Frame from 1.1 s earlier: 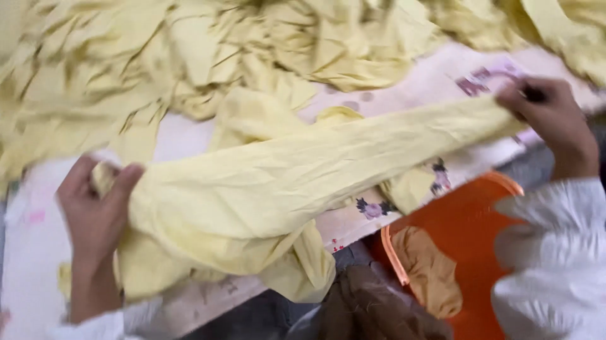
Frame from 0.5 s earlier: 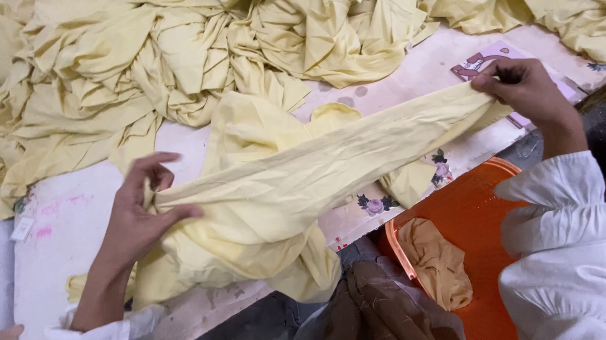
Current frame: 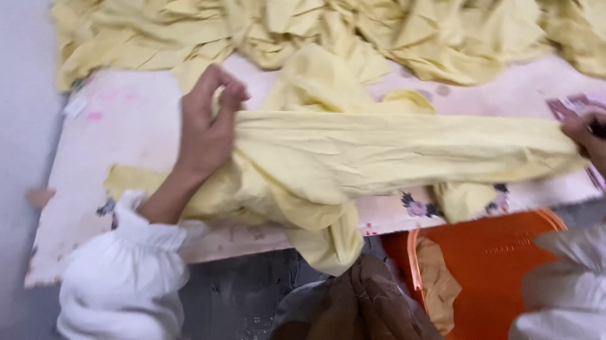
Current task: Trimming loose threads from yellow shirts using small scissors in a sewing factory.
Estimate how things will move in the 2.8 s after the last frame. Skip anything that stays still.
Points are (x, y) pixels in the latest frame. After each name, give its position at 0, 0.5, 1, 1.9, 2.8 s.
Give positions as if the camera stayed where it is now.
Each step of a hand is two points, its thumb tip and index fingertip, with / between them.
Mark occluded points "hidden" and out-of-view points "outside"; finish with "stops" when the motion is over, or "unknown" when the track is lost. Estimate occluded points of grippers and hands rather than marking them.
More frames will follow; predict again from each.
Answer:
yellow long-sleeved shirt: (308, 156) (306, 177) (310, 173) (312, 175) (323, 169)
small black scissors: (598, 127) (401, 174) (405, 204) (375, 210) (437, 172)
left hand: (240, 81)/(243, 97) (272, 139)/(285, 142) (328, 209)/(338, 208) (333, 205)/(351, 208) (308, 187)/(282, 188)
right hand: (562, 122)/(575, 136) (373, 172)/(362, 144) (354, 192)/(354, 180) (369, 208)/(367, 200) (407, 182)/(414, 174)

